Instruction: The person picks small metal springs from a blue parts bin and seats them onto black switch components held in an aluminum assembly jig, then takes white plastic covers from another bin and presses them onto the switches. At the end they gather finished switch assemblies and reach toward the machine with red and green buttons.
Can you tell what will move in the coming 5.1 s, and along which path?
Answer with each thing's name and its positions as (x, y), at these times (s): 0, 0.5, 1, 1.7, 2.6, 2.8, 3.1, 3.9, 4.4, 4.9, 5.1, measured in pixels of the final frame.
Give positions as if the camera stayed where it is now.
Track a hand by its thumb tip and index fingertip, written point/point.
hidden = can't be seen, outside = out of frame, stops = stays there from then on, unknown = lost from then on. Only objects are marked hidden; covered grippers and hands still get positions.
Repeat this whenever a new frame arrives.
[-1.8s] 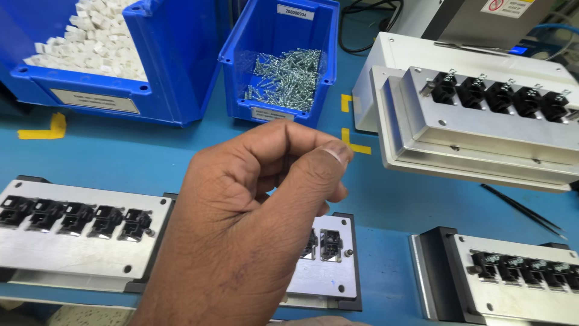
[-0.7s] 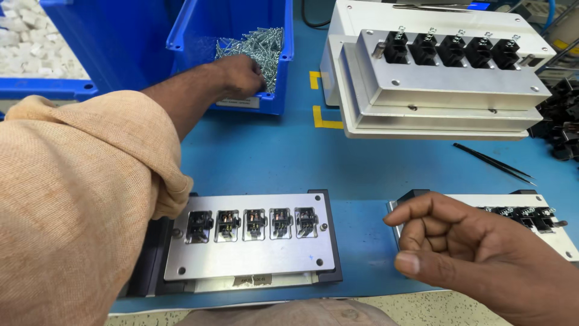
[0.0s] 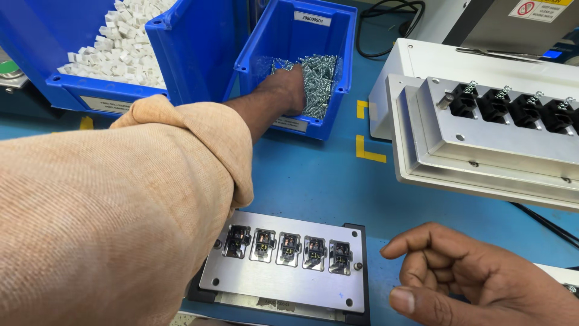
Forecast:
bunch of small metal springs: hidden hidden (297, 79) (301, 68) (320, 168) (309, 163) (283, 160) (209, 128) (225, 217) (286, 263) (274, 300)
small metal spring: hidden hidden hidden hidden hidden hidden hidden hidden (285, 191) (360, 236) (343, 246)
left hand: (301, 101)/(295, 78) (308, 81)/(293, 81) (313, 57)/(312, 66) (307, 41)/(311, 54) (314, 149)/(327, 127) (299, 144)/(318, 130) (272, 140)/(293, 126) (190, 142)/(219, 129) (246, 213)/(272, 219) (276, 287)/(298, 288) (264, 321)/(288, 311)
right hand: (405, 287)/(406, 257) (399, 285)/(402, 253) (399, 300)/(405, 265) (397, 312)/(397, 272) (331, 170)/(342, 147) (318, 147)/(323, 130) (296, 135)/(301, 119) (234, 122)/(240, 112) (305, 199)/(304, 200) (372, 249)/(385, 242) (353, 251)/(360, 244)

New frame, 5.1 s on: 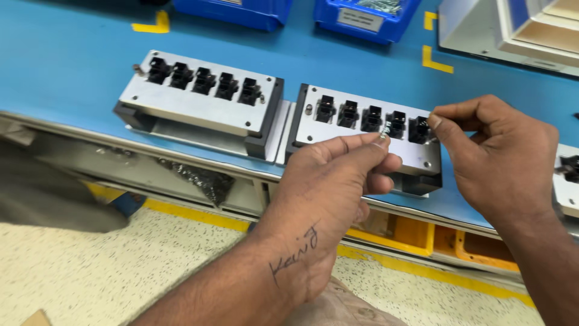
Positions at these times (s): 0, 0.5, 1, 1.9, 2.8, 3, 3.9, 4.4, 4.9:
bunch of small metal springs: (385, 132) (354, 123) (317, 77) (371, 46) (358, 88) (351, 87) (325, 79) (348, 79) (354, 70)
small metal spring: hidden hidden (364, 67) (445, 85) hidden hidden hidden hidden hidden
left hand: (380, 142)/(391, 148) (394, 116)/(396, 117) (341, 68)/(351, 76) (368, 51)/(383, 75) (348, 92)/(358, 121) (348, 100)/(355, 126) (329, 79)/(346, 94) (340, 72)/(345, 80) (343, 62)/(348, 87)
right hand: (440, 118)/(445, 116) (437, 120)/(434, 104) (394, 67)/(395, 68) (462, 86)/(472, 84) (394, 114)/(397, 101) (379, 115)/(384, 107) (385, 96)/(378, 83) (373, 76)/(375, 86) (385, 76)/(389, 77)

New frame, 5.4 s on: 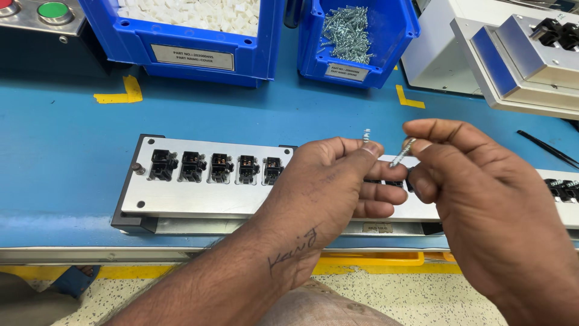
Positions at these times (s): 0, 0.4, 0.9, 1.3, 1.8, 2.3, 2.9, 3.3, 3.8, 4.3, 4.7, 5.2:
bunch of small metal springs: (366, 137) (347, 132) (334, 134) (356, 140) (355, 153) (331, 128) (345, 120) (339, 120) (340, 125) (356, 186) (290, 163) (294, 179)
small metal spring: (402, 153) (403, 126) (384, 146) (393, 132) (389, 147) (417, 153) (378, 166) (379, 168) (377, 168) (375, 169) (374, 169) hidden
small metal spring: hidden hidden hidden hidden hidden hidden hidden hidden hidden (372, 164) (361, 163) (347, 169)
left hand: (375, 145)/(388, 172) (382, 131)/(386, 150) (381, 128)/(386, 148) (386, 152)/(389, 143) (382, 165)/(379, 173) (370, 133)/(370, 143) (346, 130)/(348, 157) (339, 132)/(343, 156) (341, 139)/(344, 162) (367, 171)/(353, 186) (301, 135)/(305, 138) (305, 156)/(304, 151)
right hand: (423, 146)/(410, 135) (423, 132)/(402, 127) (404, 137)/(403, 121) (411, 132)/(400, 130) (408, 143)/(404, 142) (432, 146)/(436, 143) (386, 169)/(392, 166) (387, 169)/(392, 169) (384, 177)/(380, 169) (390, 156)/(376, 148) (380, 160)/(379, 151) (365, 173)/(363, 167)

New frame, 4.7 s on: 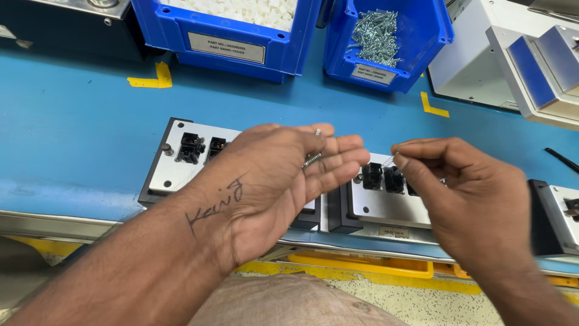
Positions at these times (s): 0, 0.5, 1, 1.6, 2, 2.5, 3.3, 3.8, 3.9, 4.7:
bunch of small metal springs: (313, 158) (315, 174) (343, 157) (324, 175) (309, 190) hidden hidden (305, 171) (290, 173) (266, 135)
small metal spring: (385, 163) (371, 169) (370, 170) (369, 170) (369, 170) hidden hidden hidden hidden hidden
small metal spring: hidden hidden hidden (358, 146) (356, 142) (340, 163) (359, 132) (338, 152) (330, 150) (295, 149)
left hand: (328, 130)/(329, 135) (330, 151)/(326, 147) (346, 166)/(346, 153) (343, 149)/(355, 177) (340, 145)/(353, 173) (328, 144)/(336, 183) (351, 154)/(349, 163) (330, 168)/(325, 173) (320, 165)/(317, 170) (264, 148)/(274, 164)
right hand: (403, 163)/(403, 154) (387, 175)/(385, 168) (368, 150)/(359, 145) (385, 132)/(376, 128) (382, 127)/(375, 117) (356, 174)/(357, 160) (381, 124)/(375, 123) (349, 141)/(346, 140) (342, 140)/(337, 142) (308, 149)/(311, 141)

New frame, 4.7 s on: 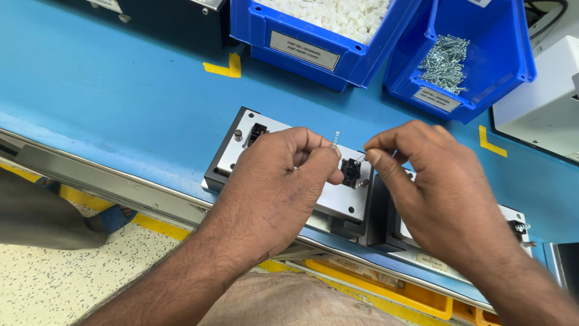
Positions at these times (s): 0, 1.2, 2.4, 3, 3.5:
bunch of small metal springs: (336, 140) (346, 177) (217, 122) hidden hidden
left hand: (334, 153)/(335, 170) (349, 195)/(335, 196) (212, 100)/(218, 97) (290, 141)/(320, 32) (252, 94)/(258, 20)
right hand: (373, 162)/(376, 155) (369, 185)/(365, 175) (364, 190)/(375, 123) (337, 143)/(348, 131) (319, 142)/(328, 139)

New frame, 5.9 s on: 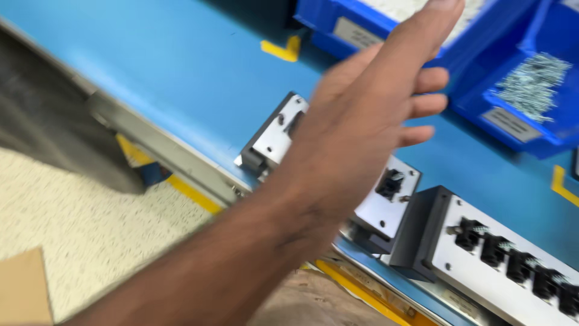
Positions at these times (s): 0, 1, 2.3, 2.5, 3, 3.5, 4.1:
bunch of small metal springs: hidden (300, 66) (331, 18) (346, 23) (335, 41) (331, 73) (282, 48)
small metal spring: hidden hidden (428, 20) (411, 30) (417, 47) (374, 84) (348, 135)
left hand: (426, 3)/(436, 53) (309, 13)/(347, 37) (384, 26)/(376, 65) (371, 40)/(364, 58) (369, 42)/(366, 69) (344, 89)/(345, 95) (292, 31)/(298, 52)

